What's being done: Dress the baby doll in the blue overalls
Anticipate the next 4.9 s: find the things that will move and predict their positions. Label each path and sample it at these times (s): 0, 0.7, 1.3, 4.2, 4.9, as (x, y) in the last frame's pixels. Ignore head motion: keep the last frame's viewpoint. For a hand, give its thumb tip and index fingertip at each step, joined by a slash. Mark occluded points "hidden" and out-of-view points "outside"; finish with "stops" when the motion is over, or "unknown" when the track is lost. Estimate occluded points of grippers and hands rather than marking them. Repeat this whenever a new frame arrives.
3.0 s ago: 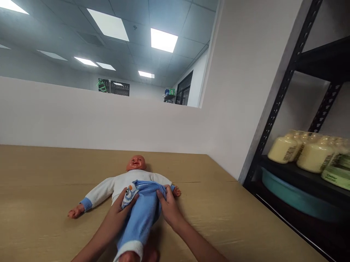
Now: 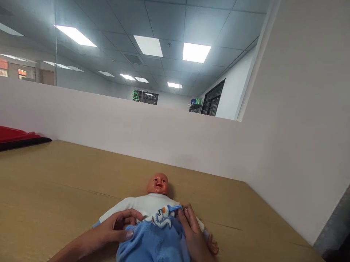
blue overalls: (155, 240) (154, 238) (160, 246) (162, 253) (153, 243)
left hand: (133, 236)/(143, 224) (132, 221)/(136, 218) outside/(132, 256) (133, 221)/(135, 230) (126, 219)/(132, 221)
right hand: (180, 210)/(176, 215) (165, 207)/(163, 205) (140, 215)/(144, 209) (192, 237)/(187, 226) (124, 211)/(119, 205)

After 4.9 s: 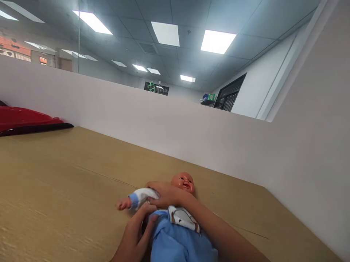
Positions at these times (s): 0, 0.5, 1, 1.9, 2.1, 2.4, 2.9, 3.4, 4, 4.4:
baby doll in white top: (178, 202) (181, 204) (178, 207) (177, 214) (173, 207) (176, 207) (180, 209) (179, 209) (185, 210) (180, 208)
blue overalls: (178, 239) (173, 243) (173, 243) (171, 243) (170, 243) (169, 245) (169, 255) (168, 255) (173, 259) outside
left hand: (158, 215)/(162, 216) (154, 198)/(153, 204) (158, 210)/(148, 206) (125, 237)/(133, 224) (120, 227)/(124, 218) (126, 208)/(125, 206) (132, 206)/(127, 206) (142, 155)/(139, 159) (220, 256)/(219, 251) (220, 253)/(217, 246)
right hand: (150, 204)/(144, 197) (155, 217)/(153, 215) (159, 194)/(160, 205) unknown

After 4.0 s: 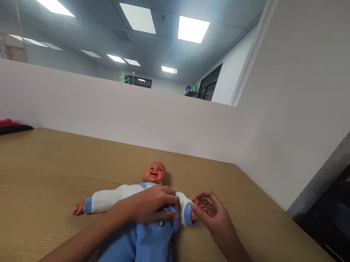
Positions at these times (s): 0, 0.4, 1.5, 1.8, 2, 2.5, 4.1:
baby doll in white top: (150, 192) (143, 191) (141, 192) (141, 191) (140, 191) (149, 200) (149, 195)
blue overalls: (143, 237) (144, 238) (147, 237) (146, 234) (146, 234) (151, 232) (150, 228)
left hand: (177, 223)/(178, 220) (172, 220)/(174, 216) (172, 202)/(171, 203) (168, 200)/(171, 196) (166, 196)/(170, 194) (155, 186)/(160, 186) (127, 208)/(126, 213)
right hand: (192, 204)/(198, 200) (176, 195)/(168, 199) (183, 209)/(181, 213) unknown

